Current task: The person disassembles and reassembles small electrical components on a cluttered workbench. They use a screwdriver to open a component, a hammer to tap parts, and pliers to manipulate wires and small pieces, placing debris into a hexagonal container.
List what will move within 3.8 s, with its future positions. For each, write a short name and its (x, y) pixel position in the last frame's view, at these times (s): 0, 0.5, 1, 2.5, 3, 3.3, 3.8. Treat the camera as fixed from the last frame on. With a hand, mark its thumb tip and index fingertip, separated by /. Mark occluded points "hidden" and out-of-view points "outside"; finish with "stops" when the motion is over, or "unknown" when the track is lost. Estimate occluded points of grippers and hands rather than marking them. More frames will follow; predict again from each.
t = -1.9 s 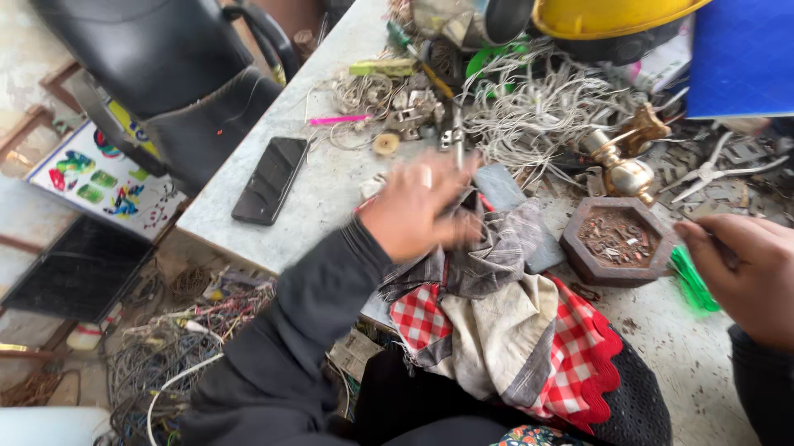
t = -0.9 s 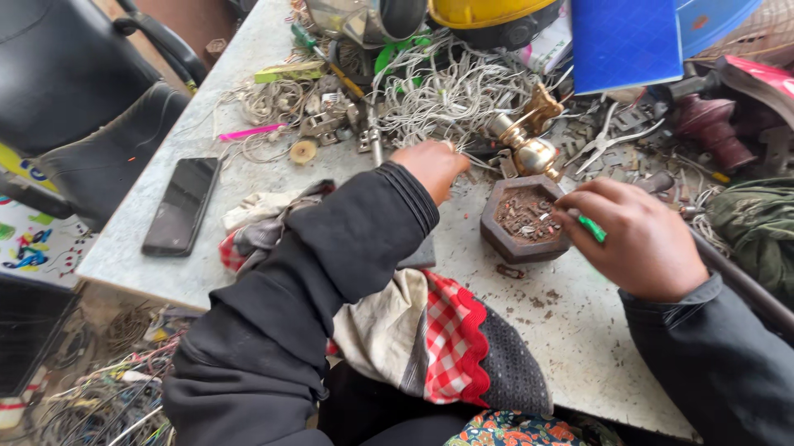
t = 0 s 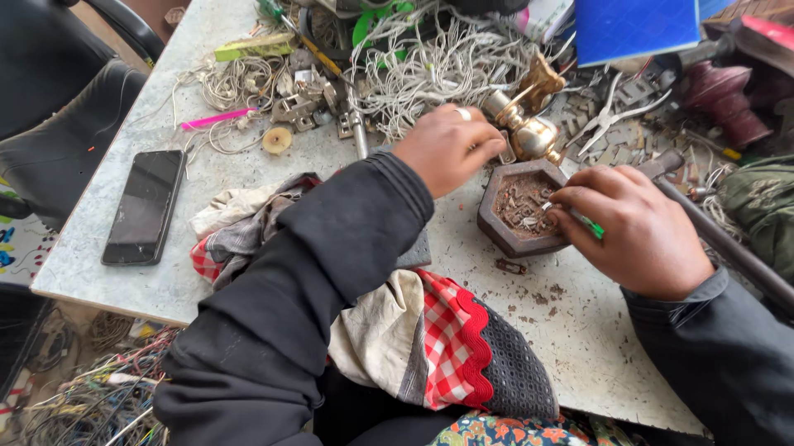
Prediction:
hammer: (717, 233) (717, 233) (717, 233) (717, 233) (717, 233) (708, 220) (693, 198)
brass ornamental fitting: (524, 124) (554, 109) stops
small metal switch component: hidden hidden hidden hidden (503, 128) (528, 192) (520, 190)
left hand: (498, 150)/(492, 146) (479, 150)/(494, 126) (488, 149)/(493, 125) (480, 115)/(491, 117) (511, 142)/(518, 119) (538, 201)/(547, 174) (523, 178)/(532, 170)
right hand: (555, 218)/(558, 202) (553, 212)/(553, 195) (553, 217)/(553, 202) (563, 223)/(559, 206) (561, 218)/(566, 204) (636, 178)/(645, 170) (660, 211)/(685, 196)

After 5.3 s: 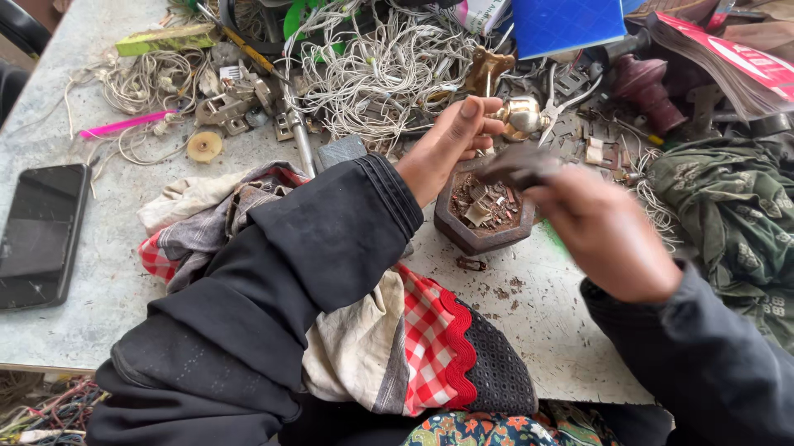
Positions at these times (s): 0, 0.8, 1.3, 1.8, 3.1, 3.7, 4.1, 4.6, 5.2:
hammer: (577, 198) (584, 218) (598, 204) (597, 175) (627, 228) (680, 230) (680, 221) stops
small metal switch component: (479, 209) (479, 209) (479, 209) (479, 209) (479, 209) (478, 216) (500, 204) (500, 196) (507, 192)
left hand: (463, 106)/(498, 108) (464, 114)/(502, 126) (478, 129)/(501, 131) (454, 104)/(485, 126) (473, 168)/(488, 156) (487, 185)/(484, 175) (498, 196)/(505, 182) (504, 188)/(514, 170) (505, 188)/(517, 171)
right hand: (525, 191)/(520, 170) (530, 194)/(531, 184) (550, 190)/(551, 173) (549, 187)/(539, 170) (529, 202)/(517, 164) (577, 169)/(582, 153) (521, 202)/(526, 186) (523, 197)/(525, 181) (522, 195)/(522, 173)

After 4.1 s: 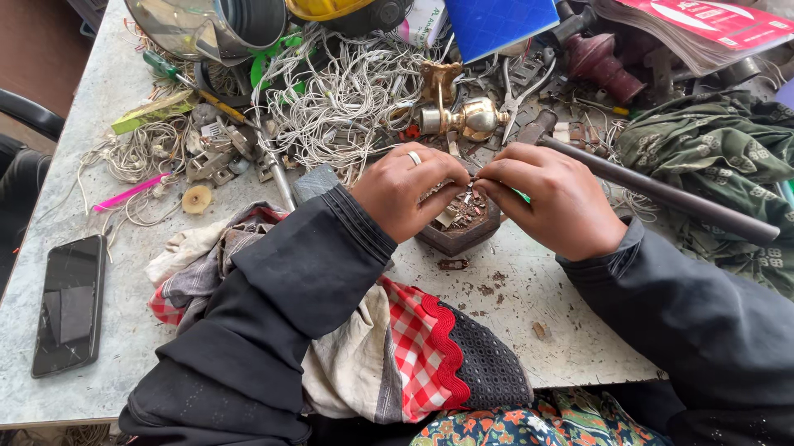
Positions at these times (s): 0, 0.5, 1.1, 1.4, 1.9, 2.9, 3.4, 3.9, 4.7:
left hand: (459, 191)/(461, 177) (460, 182)/(464, 164) (460, 183)/(464, 165) (460, 186)/(466, 170) (460, 189)/(467, 166) (456, 196)/(451, 185) (449, 200)/(444, 192) (449, 223)/(462, 202) (431, 164)/(435, 141)
right hand: (479, 192)/(482, 177) (481, 187)/(480, 173) (478, 186)/(475, 165) (481, 186)/(470, 159) (483, 189)/(476, 171) (469, 206)/(474, 192) (467, 212)/(452, 172) (505, 182)/(488, 161) (485, 192)/(490, 184)

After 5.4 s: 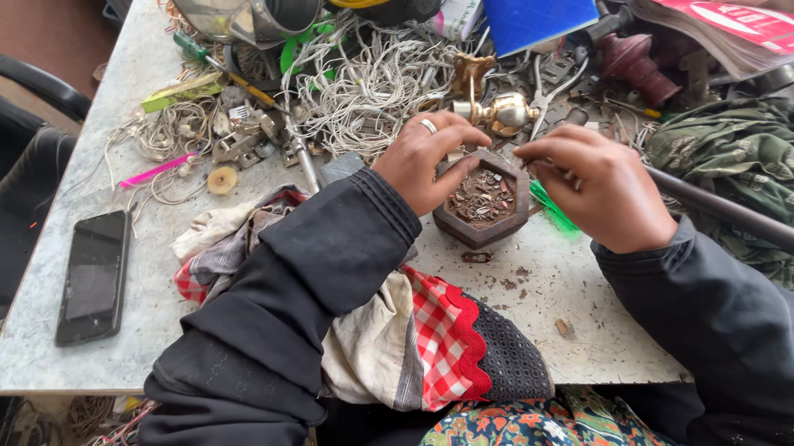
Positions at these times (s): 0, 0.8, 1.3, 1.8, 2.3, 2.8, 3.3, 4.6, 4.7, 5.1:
hammer: (680, 190) (680, 190) (680, 190) (680, 190) (680, 190) (680, 190) (680, 190) (669, 191) (668, 189) (626, 143)
tiny metal contact piece: (521, 161) (500, 172) (498, 176) (501, 174) (505, 170) (504, 175) (500, 175) hidden hidden hidden
left hand: (476, 163)/(484, 141) (485, 175)/(488, 160) (487, 180)/(492, 161) (487, 180)/(493, 162) (486, 178)/(492, 157) (487, 180)/(497, 164) (485, 179)/(490, 164) (471, 142)/(474, 125) (464, 133)/(469, 117) (444, 108)/(461, 103)
right hand: (537, 171)/(519, 152) (513, 183)/(506, 160) (512, 189)/(503, 169) (516, 190)/(509, 169) (519, 186)/(515, 165) (511, 194)/(511, 167) (511, 192)/(509, 167) (565, 156)/(567, 118) (569, 157)/(573, 115) (567, 130)/(558, 98)

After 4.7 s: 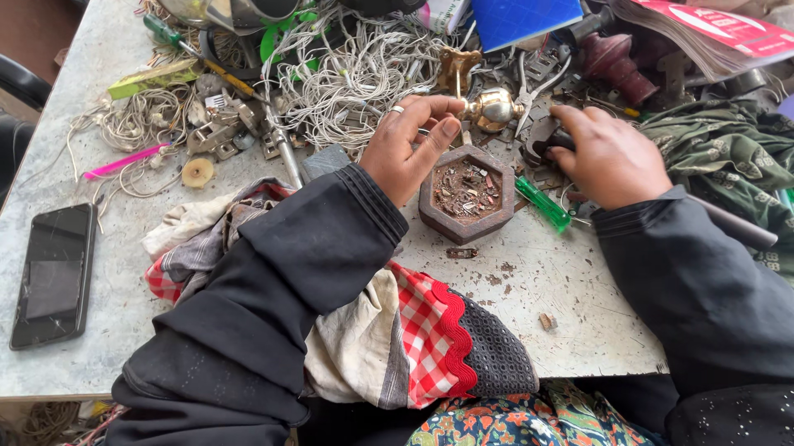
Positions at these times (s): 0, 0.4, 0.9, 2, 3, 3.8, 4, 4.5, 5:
hammer: (645, 186) (608, 139) (549, 191) (559, 197) (579, 165) (591, 170) (591, 170) (601, 150) (604, 146)
left hand: (454, 125)/(458, 109) (434, 99)/(449, 95) (407, 83)/(435, 78) (423, 96)/(448, 92) (479, 185)/(477, 173) (459, 139)/(460, 110) (426, 111)/(424, 82) (396, 144)/(390, 128) (405, 141)/(403, 113)
right hand: (553, 154)/(557, 111) (556, 124)/(549, 91) (469, 176)/(498, 173) (495, 188)/(499, 181) (537, 152)/(540, 113) (574, 118)/(580, 83) (574, 131)/(578, 102) (578, 157)/(580, 119) (583, 153)/(584, 118)

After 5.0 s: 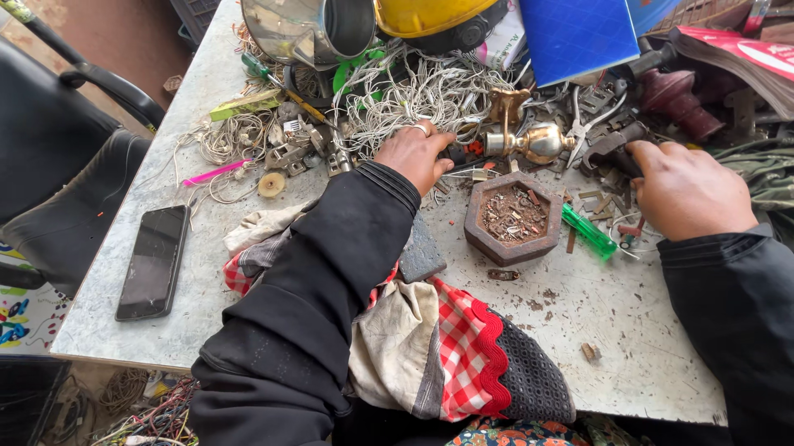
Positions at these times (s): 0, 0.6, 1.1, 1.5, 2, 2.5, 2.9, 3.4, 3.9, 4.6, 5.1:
hammer: (658, 180) (663, 189) (685, 212) stops
dark cylindrical socket: (459, 151) (501, 157) (524, 165) (516, 178) (505, 202) (510, 218) (510, 216) (475, 159) (468, 145) stops
small round silver component: hidden hidden hidden hidden hidden hidden hidden (656, 135) (538, 211) (526, 222) (522, 214)
left hand: (452, 166)/(452, 141) (486, 175)/(495, 127) (506, 168)/(519, 142) (512, 196)/(503, 162) (504, 211)/(507, 185) (516, 198)/(516, 170) (523, 206)/(523, 172) (488, 173)/(492, 147) (524, 218)/(532, 193) (506, 225)/(509, 209) (495, 215)/(496, 201)
right hand: (635, 185)/(636, 151) (615, 160)/(615, 128) (545, 216)/(551, 170) (599, 208)/(601, 191) (542, 316)/(539, 295) (745, 158)/(758, 140) (671, 173)/(667, 159) (670, 146)/(669, 125) (537, 227)/(541, 201) (529, 242)/(531, 206) (538, 233)/(547, 211)

